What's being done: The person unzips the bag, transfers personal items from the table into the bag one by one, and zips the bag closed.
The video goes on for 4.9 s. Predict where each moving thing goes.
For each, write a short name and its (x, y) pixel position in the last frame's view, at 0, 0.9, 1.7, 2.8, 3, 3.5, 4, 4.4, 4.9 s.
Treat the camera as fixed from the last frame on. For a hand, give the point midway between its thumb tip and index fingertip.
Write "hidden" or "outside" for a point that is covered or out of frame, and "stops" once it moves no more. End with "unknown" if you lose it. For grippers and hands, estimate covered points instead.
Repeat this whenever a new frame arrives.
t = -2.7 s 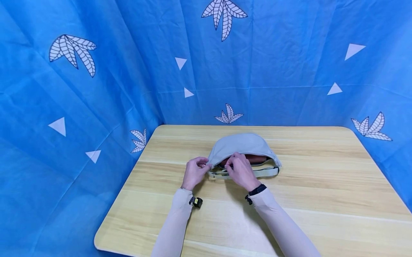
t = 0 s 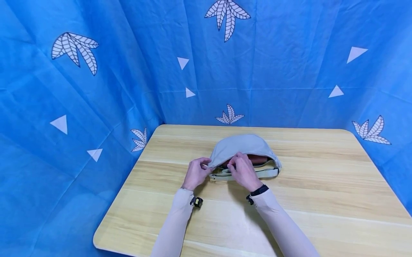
right hand: (226, 167) (228, 167) (229, 167) (233, 166) (234, 166) (235, 166) stops

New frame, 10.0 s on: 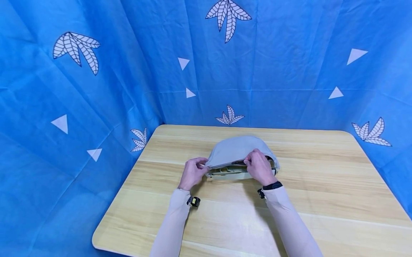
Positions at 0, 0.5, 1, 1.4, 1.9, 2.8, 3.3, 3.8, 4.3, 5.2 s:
right hand: (244, 163) (245, 164) (245, 163) (246, 163) (246, 163) (247, 163) (249, 165) (253, 164) stops

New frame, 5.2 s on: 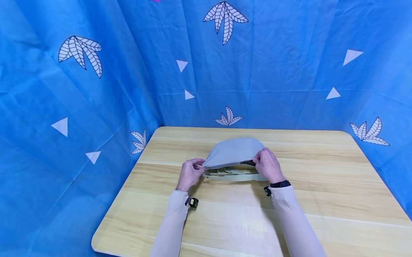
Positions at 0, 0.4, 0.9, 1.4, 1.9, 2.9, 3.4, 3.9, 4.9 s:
right hand: (253, 162) (254, 161) (255, 161) (256, 161) (257, 160) (268, 159) (274, 158) (277, 158) (285, 160)

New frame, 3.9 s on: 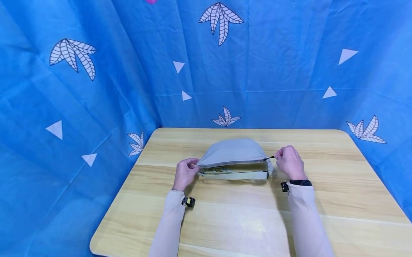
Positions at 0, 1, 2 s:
light gray zippered waist bag: (234, 155) (239, 152) (242, 152)
right hand: (275, 158) (283, 160) (285, 163)

